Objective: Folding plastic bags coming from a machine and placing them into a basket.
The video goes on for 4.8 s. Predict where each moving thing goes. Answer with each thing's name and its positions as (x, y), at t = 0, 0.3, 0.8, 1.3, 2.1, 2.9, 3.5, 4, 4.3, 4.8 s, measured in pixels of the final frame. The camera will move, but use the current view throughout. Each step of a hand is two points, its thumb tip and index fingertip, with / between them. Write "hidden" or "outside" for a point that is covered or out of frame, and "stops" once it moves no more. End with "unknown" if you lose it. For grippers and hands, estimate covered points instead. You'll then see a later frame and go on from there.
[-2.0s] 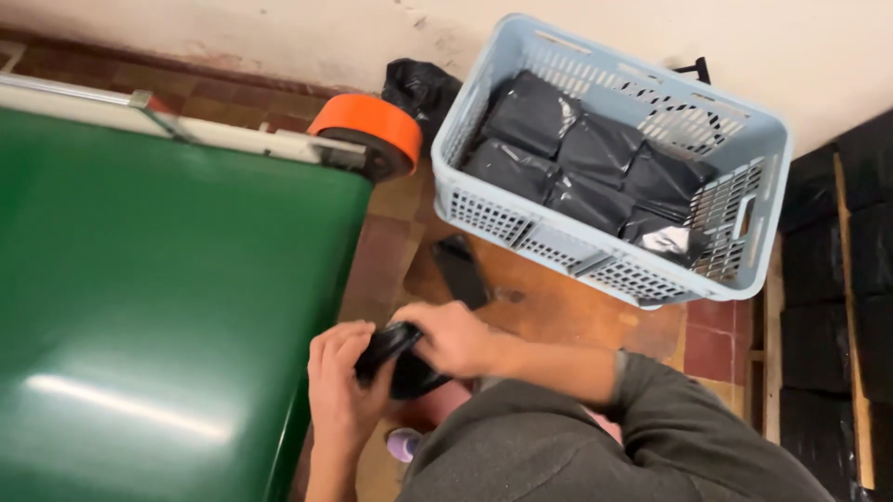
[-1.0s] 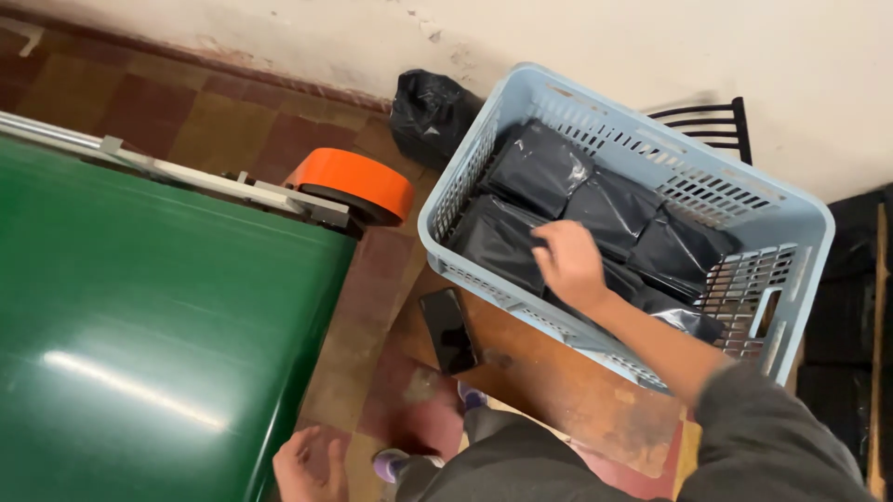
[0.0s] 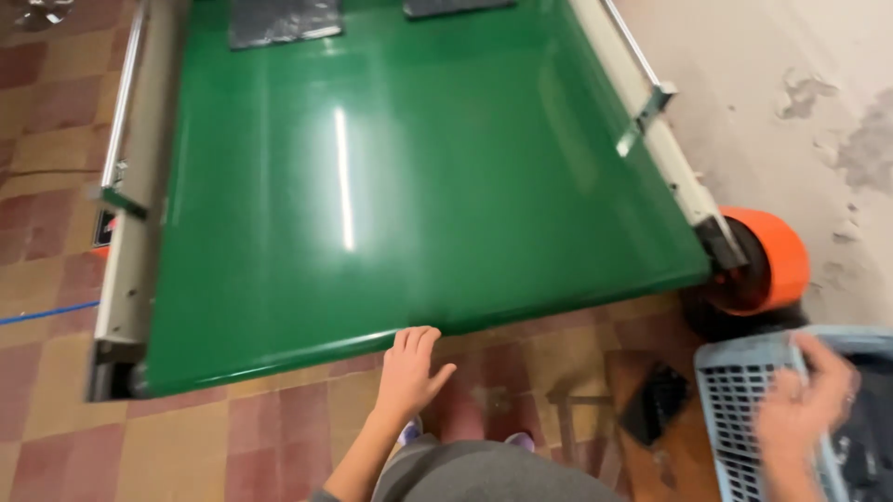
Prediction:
black plastic bag: (285, 20) (285, 20) (285, 20) (262, 185) (281, 221) (273, 215) (290, 237) (307, 241) (328, 273) (328, 273)
black plastic bag: (458, 6) (458, 6) (458, 6) (458, 6) (458, 6) (458, 6) (458, 6) (458, 6) (458, 6) (535, 202)
left hand: (450, 368)/(436, 332) (346, 328)/(328, 285) (258, 295)/(244, 248) (190, 310)/(199, 295) (224, 170)/(204, 147) (215, 237)/(192, 211) (269, 237)/(273, 253) (269, 211)/(252, 221) (370, 272)/(380, 243) (503, 287)/(523, 269)
right hand: (787, 369)/(798, 353) (377, 311)/(384, 268) (315, 291)/(313, 238) (344, 299)/(334, 288) (325, 178)/(330, 163) (328, 243)/(319, 236) (275, 279)/(264, 268) (336, 258)/(327, 261) (454, 325)/(452, 310) (621, 335)/(652, 315)

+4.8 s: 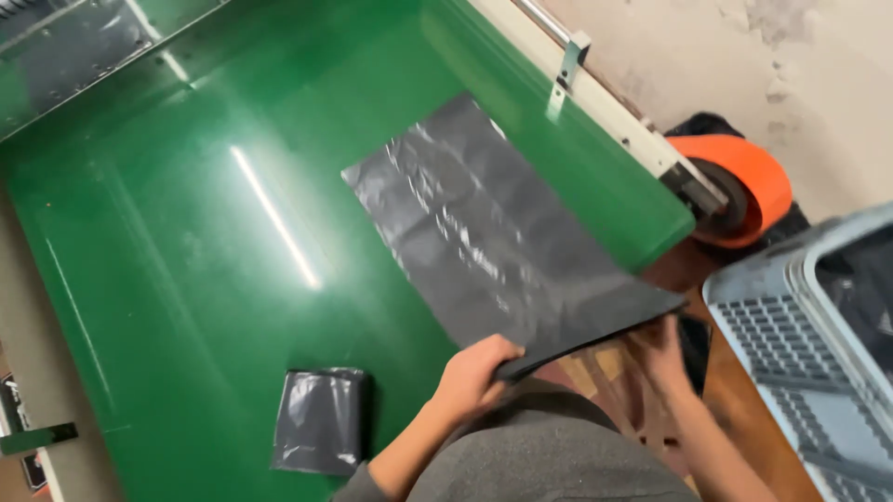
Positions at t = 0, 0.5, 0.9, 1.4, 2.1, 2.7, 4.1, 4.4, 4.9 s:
black plastic bag: (321, 420) (321, 420) (321, 420) (321, 420) (321, 420) (321, 420) (359, 418) (425, 397) (783, 330)
black plastic bag: (488, 244) (444, 193) (446, 199) (455, 218) (494, 236) (518, 241) (333, 444) (443, 420) (837, 346)
left hand: (505, 378)/(517, 350) (356, 182)/(353, 186) (377, 192)/(353, 183) (342, 257)/(388, 239) (483, 314)/(478, 312) (493, 232)/(472, 222) (330, 424)/(315, 409) (418, 399)/(425, 377) (626, 369)/(651, 333)
right hand: (628, 333)/(648, 300) (479, 132)/(478, 113) (461, 142)/(456, 125) (524, 226)/(519, 222) (487, 310)/(472, 285) (549, 258)/(545, 259) (350, 423)/(337, 363) (444, 401)/(437, 368) (866, 362)/(882, 346)

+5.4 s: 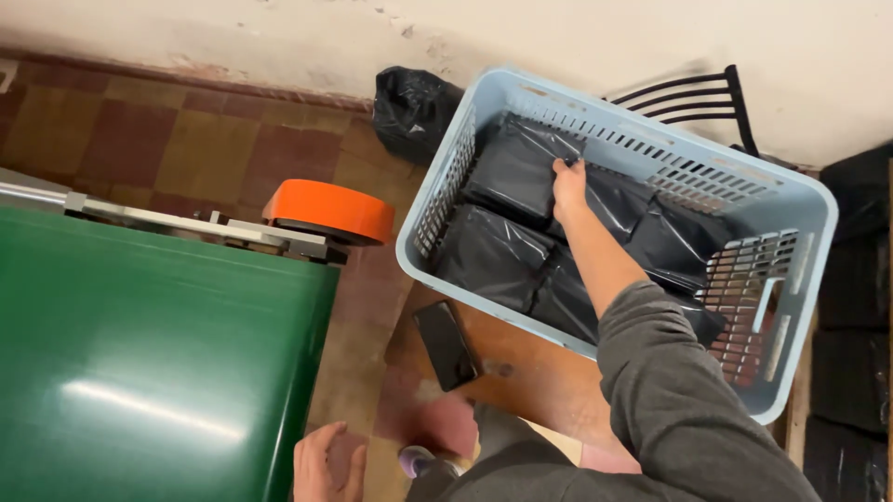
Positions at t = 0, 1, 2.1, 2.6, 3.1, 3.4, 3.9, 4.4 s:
left hand: (362, 446)/(338, 424) outside outside outside outside outside outside outside
right hand: (554, 160)/(560, 146) (474, 175)/(473, 151) outside outside outside outside outside outside

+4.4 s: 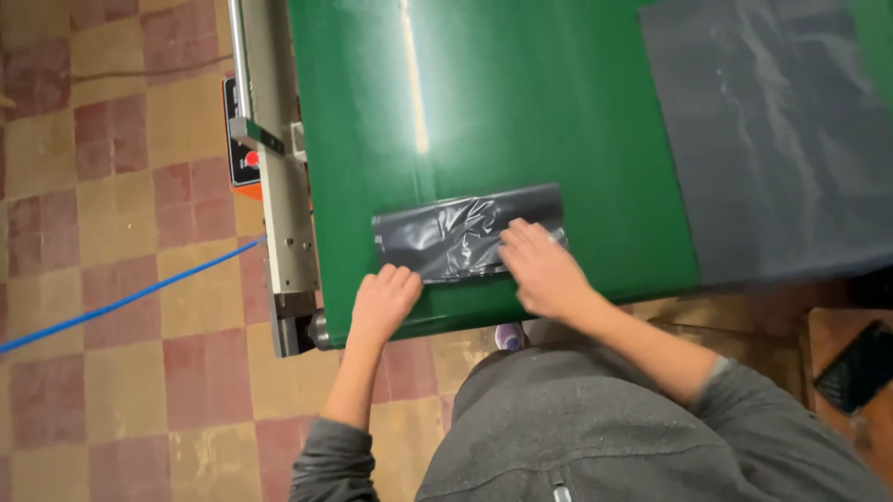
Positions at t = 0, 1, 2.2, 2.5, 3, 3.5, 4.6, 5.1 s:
black plastic bag: (467, 234) (539, 251) (578, 249) (578, 249) (578, 249) (578, 249) (578, 249) (590, 256)
black plastic bag: (774, 139) (774, 139) (776, 94) (800, 88) (837, 93) (857, 112) outside (604, 267)
left hand: (415, 289)/(411, 288) (534, 244)/(501, 225) (664, 75)/(642, 92) (695, 65)/(663, 62) (646, 116)/(692, 111) (743, 200)/(750, 177) (859, 152)/(842, 136) (559, 243)/(535, 240)
right hand: (527, 280)/(505, 248) (642, 321)/(632, 308) (840, 36)/(854, 19) (807, 26)/outside outside outside/(888, 137) (880, 185)/(876, 174) (614, 270)/(608, 250)

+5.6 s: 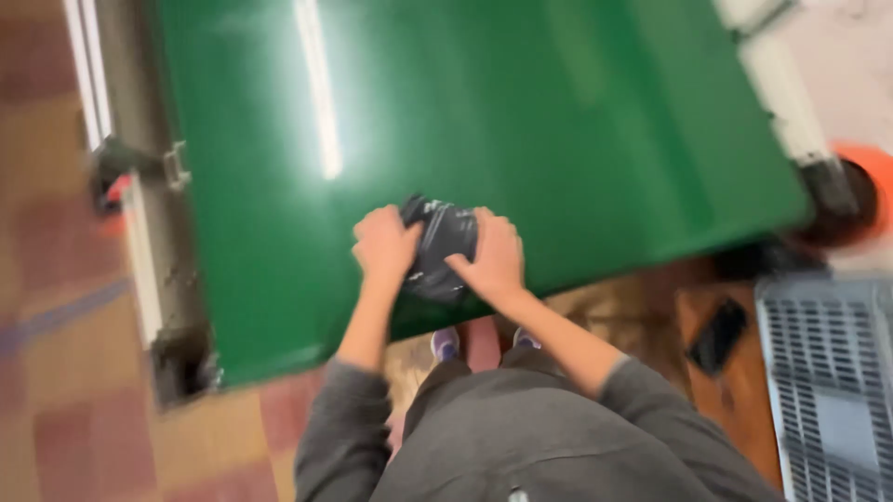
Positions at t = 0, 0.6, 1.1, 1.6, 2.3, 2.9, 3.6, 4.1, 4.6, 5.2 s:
black plastic bag: (440, 248) (728, 361) outside outside outside hidden hidden hidden hidden hidden
black plastic bag: (442, 254) (723, 365) outside outside hidden hidden hidden hidden hidden hidden
black plastic bag: hidden hidden hidden hidden hidden outside outside (379, 97) (392, 138) (391, 137)
left hand: (419, 227)/(395, 221) (720, 356)/(767, 344) outside (869, 401)/outside (871, 424)/outside (612, 408)/(618, 356) (372, 275)/(347, 223) (330, 319)/(329, 300) (298, 120)/(289, 114) (261, 150)/(334, 151)
right hand: (447, 260)/(472, 213) (709, 369)/(744, 338) outside outside (841, 468)/(890, 435) (664, 424)/(700, 385) (434, 252)/(427, 192) (483, 286)/(471, 275) (429, 97)/(431, 85) (450, 131)/(444, 115)

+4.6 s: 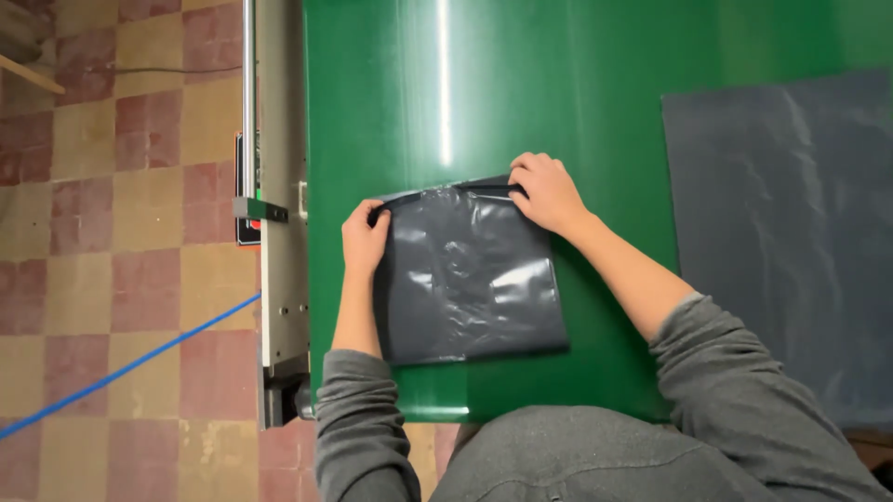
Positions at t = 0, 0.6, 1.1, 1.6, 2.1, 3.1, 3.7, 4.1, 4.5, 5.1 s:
black plastic bag: (469, 272) (466, 293) (469, 301) (494, 298) (510, 302) (528, 308) stops
black plastic bag: (788, 237) (788, 237) (788, 237) (788, 237) (788, 237) outside (787, 161) (822, 169) (817, 207) (857, 251)
left hand: (387, 209)/(380, 203) (353, 249)/(417, 243) (426, 346)/(408, 317) (483, 260)/(482, 289) (489, 279)/(456, 276) (773, 283)/(773, 269) (671, 128)/(640, 116) (659, 160)/(695, 159) (668, 211)/(640, 198) (777, 319)/(749, 311)
right hand: (511, 195)/(514, 184) (529, 247)/(522, 237) (545, 319)/(536, 307) (495, 350)/(482, 338) (559, 338)/(539, 337) outside (799, 80)/(808, 35) (852, 109)/(855, 95) (890, 243)/(890, 236) (777, 320)/(763, 298)

